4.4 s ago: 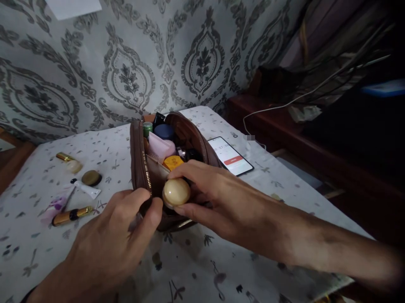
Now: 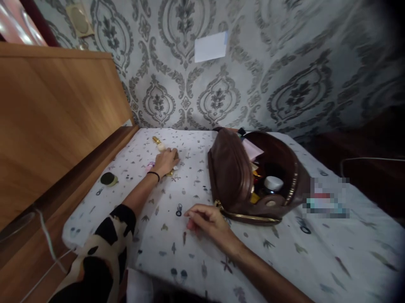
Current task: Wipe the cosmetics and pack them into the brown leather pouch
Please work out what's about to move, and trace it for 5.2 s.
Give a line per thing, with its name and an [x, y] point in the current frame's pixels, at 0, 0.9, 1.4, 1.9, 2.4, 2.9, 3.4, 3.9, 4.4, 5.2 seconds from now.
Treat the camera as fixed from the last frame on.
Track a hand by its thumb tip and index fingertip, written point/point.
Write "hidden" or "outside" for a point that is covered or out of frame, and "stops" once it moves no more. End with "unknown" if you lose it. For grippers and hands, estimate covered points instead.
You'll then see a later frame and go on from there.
amber jar with black lid: [175, 157] [188, 211] [189, 206] [196, 202] [194, 207] [205, 215] [190, 215] [191, 214] [197, 207] [199, 206]
white wipe: hidden hidden [179, 197] [185, 214] [185, 212] [202, 215] [184, 212] [184, 206] [185, 217] [184, 193]
left hand: [178, 159]/[177, 155] [187, 190]/[188, 204] [179, 173]/[183, 186] [194, 189]/[198, 195] [191, 189]/[184, 200] [200, 213]/[210, 206] [190, 194]/[194, 195] [191, 188]/[189, 197] [199, 189]/[195, 203] [182, 182]/[191, 182]
right hand: [185, 211]/[184, 220] [186, 212]/[185, 204] [184, 216]/[188, 201] [188, 209]/[194, 197] [184, 218]/[193, 202] [191, 220]/[196, 206] [182, 222]/[191, 210] [189, 219]/[189, 202] [192, 211]/[194, 197] [192, 212]/[197, 200]

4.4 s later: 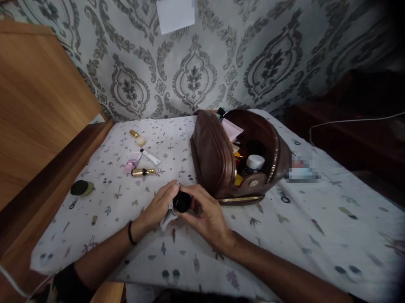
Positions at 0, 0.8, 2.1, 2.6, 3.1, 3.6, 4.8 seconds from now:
amber jar with black lid: [182, 202] [184, 199] [182, 202] [181, 204] [187, 215] [329, 163] [245, 168]
white wipe: [168, 216] [165, 190] [173, 193] [173, 201] [180, 212] [252, 204] [228, 220]
left hand: [180, 182]/[179, 197] [160, 178]/[172, 176] [179, 189]/[186, 190] [182, 202]/[187, 191] [182, 209]/[196, 196] [231, 194]/[258, 173] [213, 209]/[250, 197]
right hand: [177, 207]/[176, 192] [176, 209]/[181, 194] [175, 211]/[176, 192] [175, 207]/[180, 203] [190, 231]/[181, 219] [323, 176]/[299, 142] [249, 173]/[249, 168]

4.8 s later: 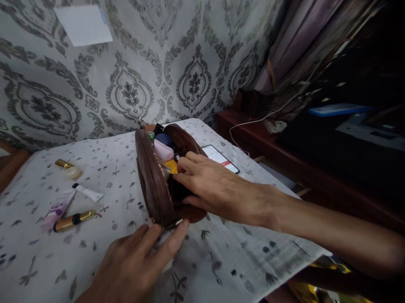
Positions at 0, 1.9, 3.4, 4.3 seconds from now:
green jar with dark green lid: hidden outside [98, 278] [103, 272]
white wipe: [166, 263] outside [109, 253] [100, 239]
left hand: [153, 251]/[184, 223] outside [90, 243]/[104, 235] [74, 244]/[115, 224]
right hand: [182, 194]/[182, 188] [154, 262]/[139, 272] outside/[103, 252] [101, 292]/[105, 247]

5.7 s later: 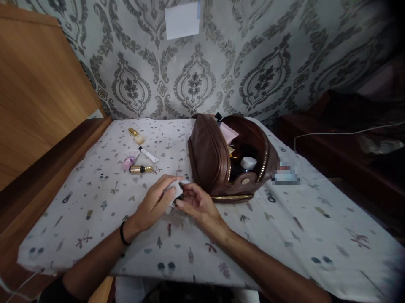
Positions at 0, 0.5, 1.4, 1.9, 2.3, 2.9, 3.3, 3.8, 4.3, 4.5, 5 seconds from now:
green jar with dark green lid: [179, 193] [173, 196] [179, 192] [177, 191] [182, 196] [289, 157] [264, 156] [262, 164] [264, 173] [265, 176] [272, 179]
white wipe: [173, 192] [165, 206] [168, 196] [168, 208] [169, 200] [207, 189] [236, 181] [234, 181] [231, 184] [229, 184] [232, 183]
left hand: [175, 187]/[185, 181] [168, 179]/[163, 194] [184, 204]/[184, 180] [178, 195]/[185, 180] [180, 204]/[188, 182] [221, 182]/[251, 175] [214, 173]/[229, 170] [220, 179]/[229, 175] [215, 179]/[229, 176] [214, 180]/[227, 177] [217, 178]/[228, 176]
right hand: [176, 202]/[180, 191] [169, 209]/[180, 196] [177, 196]/[182, 191] [181, 194]/[180, 189] [183, 191]/[186, 194] [284, 167]/[282, 150] [262, 168]/[260, 142] [263, 177]/[258, 155] [262, 190]/[262, 170] [261, 192]/[263, 172] [271, 195]/[279, 172]

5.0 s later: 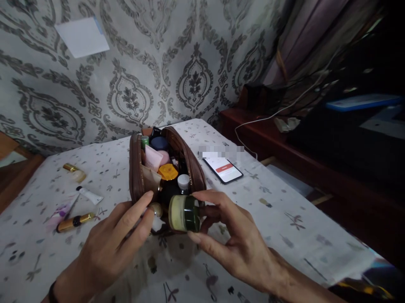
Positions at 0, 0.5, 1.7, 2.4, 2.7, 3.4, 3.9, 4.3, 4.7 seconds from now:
green jar with dark green lid: [185, 214] [182, 204] [159, 190] [154, 195] [154, 197] [155, 198] [158, 201] stops
white wipe: [157, 223] [156, 222] [146, 223] [144, 230] [140, 231] [137, 226] [133, 231] [137, 230] [132, 232]
left hand: [136, 224]/[152, 214] [139, 223]/[152, 213] [134, 223]/[153, 204] [129, 223]/[144, 203] [126, 223]/[146, 197] [127, 215]/[145, 200] [130, 217]/[136, 205] [135, 216]/[141, 204] [134, 217]/[141, 204]
right hand: [192, 230]/[192, 200] [191, 220]/[188, 188] [166, 201]/[158, 198] [160, 204]/[152, 191] [161, 203]/[156, 193] [159, 211]/[151, 202] [177, 188]/[176, 199] [184, 209]/[189, 229] [176, 220]/[175, 226]

